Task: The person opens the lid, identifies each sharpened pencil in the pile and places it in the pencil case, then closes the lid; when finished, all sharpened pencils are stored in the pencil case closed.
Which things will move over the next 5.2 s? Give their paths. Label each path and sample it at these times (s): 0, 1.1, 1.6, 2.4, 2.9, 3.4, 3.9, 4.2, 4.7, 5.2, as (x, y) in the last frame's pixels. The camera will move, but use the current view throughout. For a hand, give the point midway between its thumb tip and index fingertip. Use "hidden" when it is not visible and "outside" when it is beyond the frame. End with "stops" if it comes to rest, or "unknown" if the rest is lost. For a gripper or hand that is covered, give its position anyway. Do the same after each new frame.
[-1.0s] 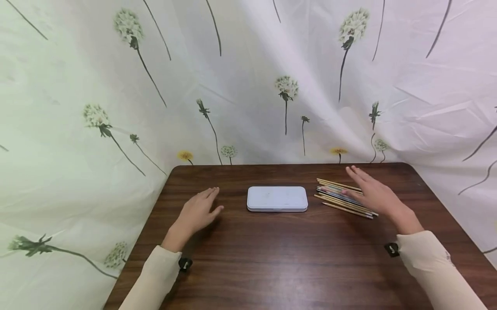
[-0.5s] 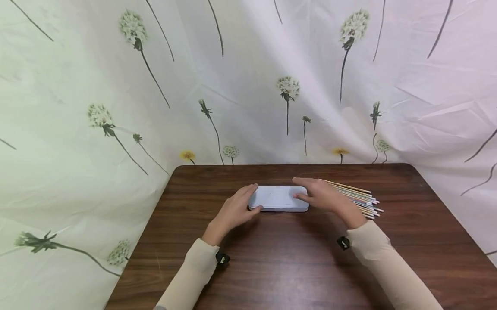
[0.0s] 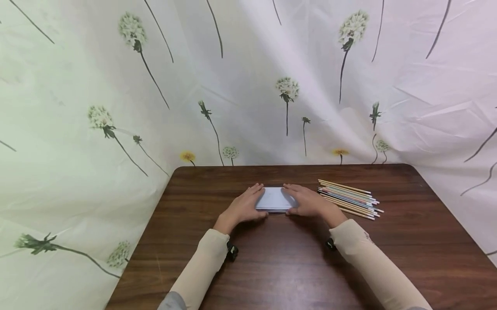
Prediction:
left hand: (256, 199) (256, 198) (256, 197) (246, 196) stops
right hand: (274, 199) (274, 200) (273, 198) (280, 176) (291, 166) (292, 171) (295, 166) (299, 164) (317, 167) (339, 181)

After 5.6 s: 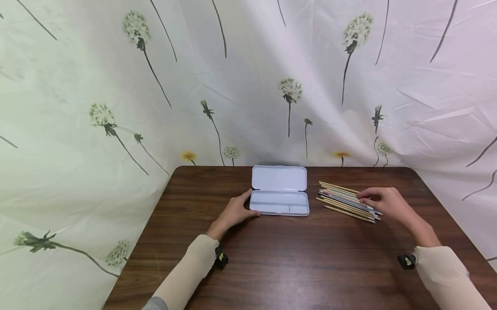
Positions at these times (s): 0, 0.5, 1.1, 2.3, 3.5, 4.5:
yellow pencil: hidden (347, 213) (348, 212) (345, 207) (283, 192) (278, 202)
right hand: (349, 199) (350, 213) (349, 218) (344, 210) (288, 193) (279, 201)

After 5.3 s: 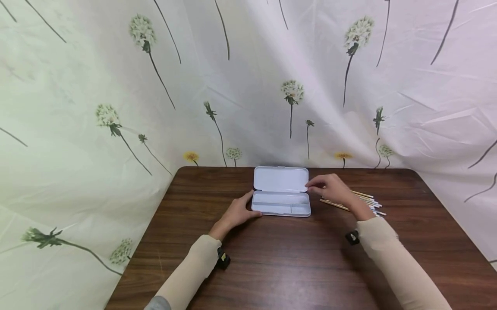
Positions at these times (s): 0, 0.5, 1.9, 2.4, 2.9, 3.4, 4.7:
pale yellow pencil: hidden hidden (349, 207) (349, 206) (348, 200) (332, 189) (281, 190)
right hand: (298, 188) (332, 191) (362, 215) (361, 216) (357, 207) (339, 194) (287, 190)

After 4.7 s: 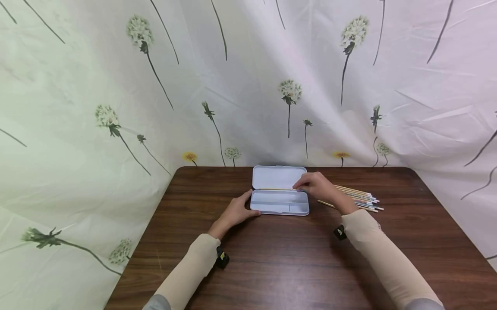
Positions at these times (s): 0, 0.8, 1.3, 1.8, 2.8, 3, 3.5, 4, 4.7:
pale yellow pencil: (280, 189) (279, 202) stops
right hand: (285, 189) (282, 202) (284, 199) (302, 187) (354, 198) (361, 202) (367, 209) (367, 210) (365, 204)

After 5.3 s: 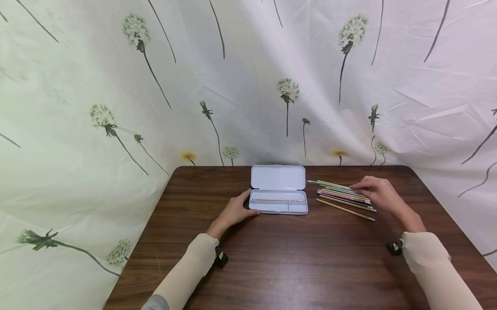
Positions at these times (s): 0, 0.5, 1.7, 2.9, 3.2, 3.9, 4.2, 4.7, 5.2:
green pencil: (334, 186) (311, 181) (277, 198) stops
red pencil: hidden hidden hidden (346, 197) (346, 197) (346, 197) (346, 197) (346, 196) (332, 182)
right hand: (343, 190) (322, 183) (283, 196) (326, 182) (348, 188) (352, 200) (350, 202) (352, 200) (338, 186)

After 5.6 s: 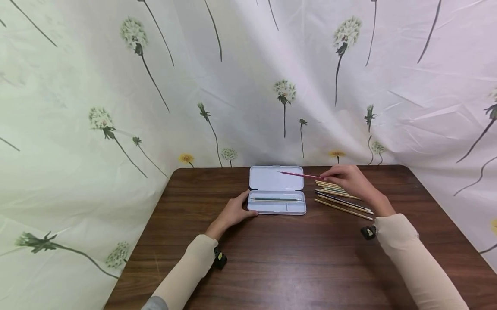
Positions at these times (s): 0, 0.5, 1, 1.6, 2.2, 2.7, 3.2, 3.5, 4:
red pencil: (304, 176) (279, 183) (276, 195) stops
right hand: (313, 179) (287, 184) (280, 194) (280, 196) (297, 183) (335, 182) (350, 196) (349, 199) (348, 201)

